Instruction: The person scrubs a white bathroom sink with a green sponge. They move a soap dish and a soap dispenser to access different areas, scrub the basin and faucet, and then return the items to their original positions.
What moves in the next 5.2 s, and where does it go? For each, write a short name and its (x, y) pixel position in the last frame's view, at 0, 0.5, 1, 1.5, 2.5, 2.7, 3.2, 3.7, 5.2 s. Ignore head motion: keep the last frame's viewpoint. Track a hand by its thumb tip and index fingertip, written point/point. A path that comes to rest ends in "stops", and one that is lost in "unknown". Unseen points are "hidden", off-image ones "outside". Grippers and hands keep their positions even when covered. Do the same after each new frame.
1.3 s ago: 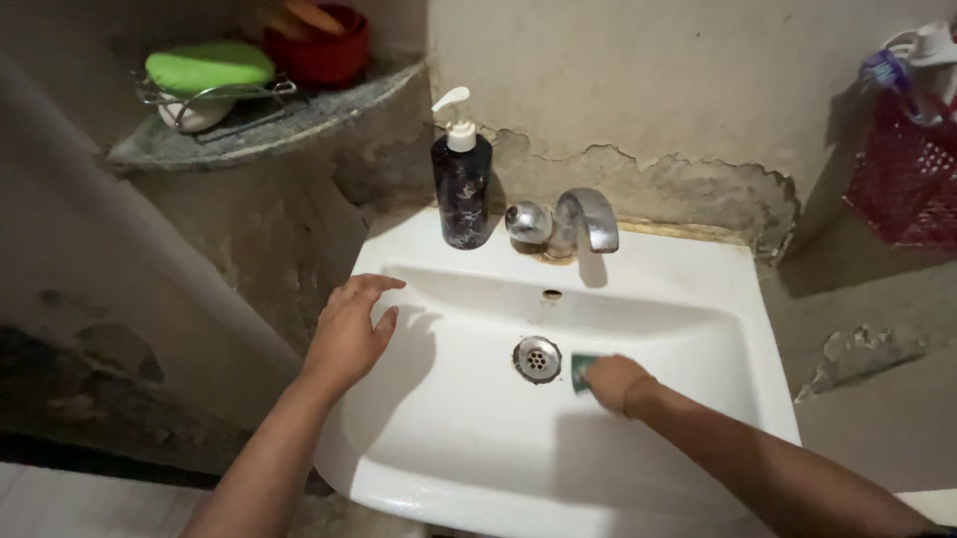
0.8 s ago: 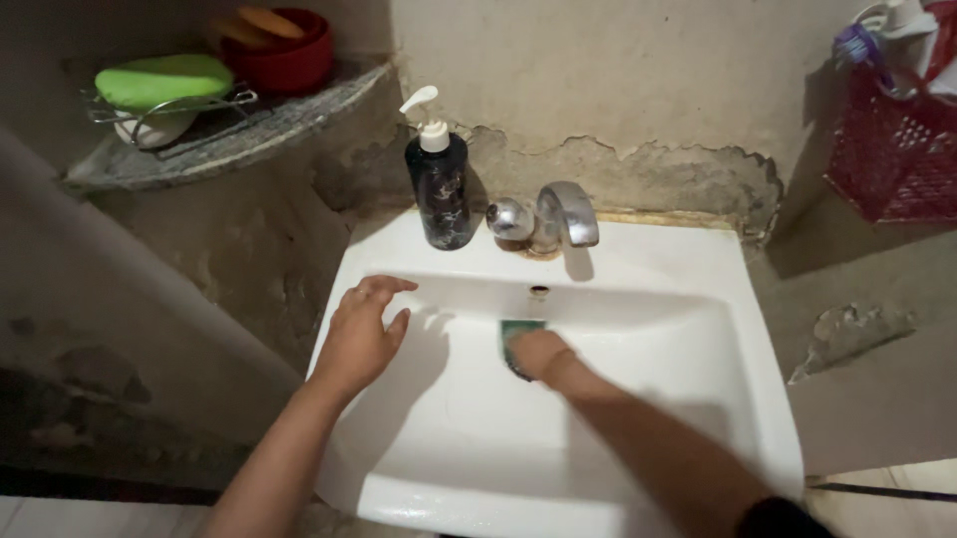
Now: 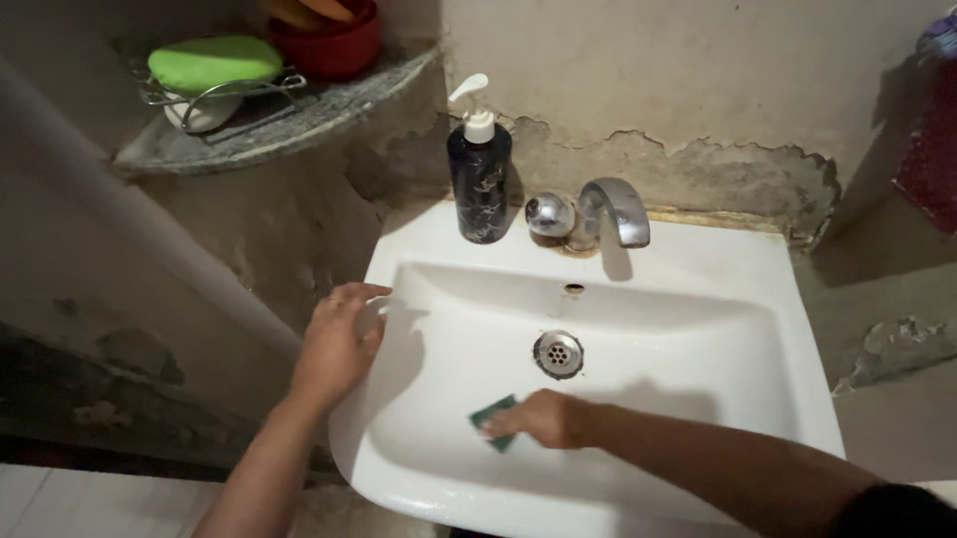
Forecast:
green sponge: (496, 423) (538, 376) (589, 376) (588, 433) (699, 241) (666, 261) (645, 242) (620, 321) (546, 293)
black soap dispenser with white pump: (480, 175) (480, 175) (480, 175) (480, 175) (480, 175) (480, 175) (474, 179) (505, 270) (746, 215)
left hand: (379, 321)/(384, 293) (414, 310)/(418, 284) (451, 313)/(456, 287) (511, 317)/(516, 291) (482, 249)/(462, 213) (499, 211)/(434, 156) (506, 190)/(438, 139) (542, 305)/(485, 203) (471, 280)/(470, 271)
right hand: (515, 410)/(497, 415) (555, 380)/(543, 383) (606, 388)/(590, 394) (625, 435)/(588, 445) (731, 249)/(714, 230) (692, 276)/(673, 263) (674, 262)/(653, 246) (664, 337)/(631, 314) (588, 327)/(561, 290)

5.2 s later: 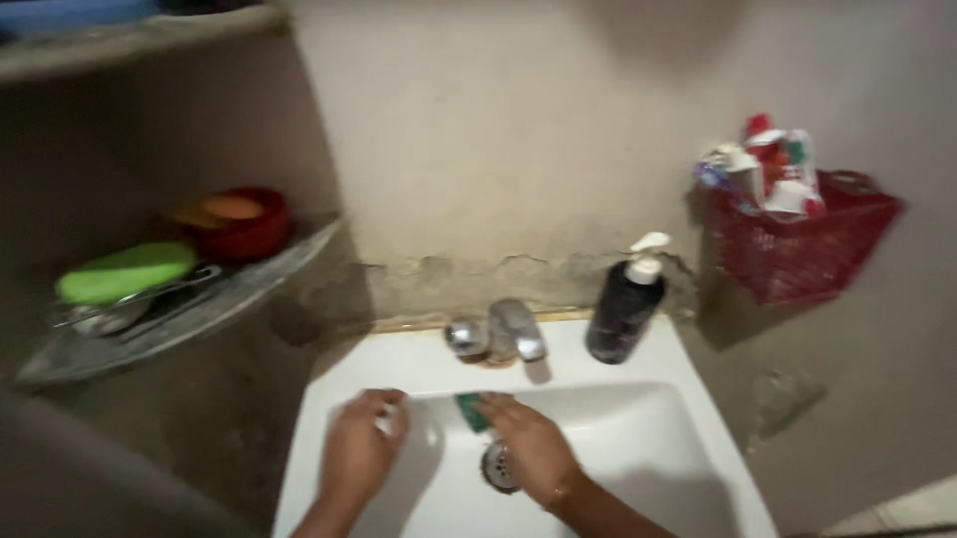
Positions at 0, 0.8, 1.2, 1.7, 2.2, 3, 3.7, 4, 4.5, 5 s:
green sponge: (476, 409) (384, 343) (353, 348) (364, 355) (394, 347) (405, 354) (417, 375) (444, 376) (422, 386) (544, 387)
left hand: (402, 413)/(401, 403) (270, 417)/(263, 404) (260, 420)/(254, 407) (279, 407)/(274, 407) (284, 417)/(282, 405) (289, 426)/(287, 412) (305, 407)/(303, 395) (311, 396)/(309, 382) (337, 390)/(333, 375) (311, 400)/(307, 386)
right hand: (518, 435)/(488, 404) (386, 365)/(372, 358) (363, 375)/(350, 382) (375, 377)/(354, 375) (401, 368)/(381, 364) (409, 377)/(407, 377) (414, 398)/(411, 372) (452, 402)/(441, 377) (435, 407)/(420, 393) (549, 417)/(535, 398)

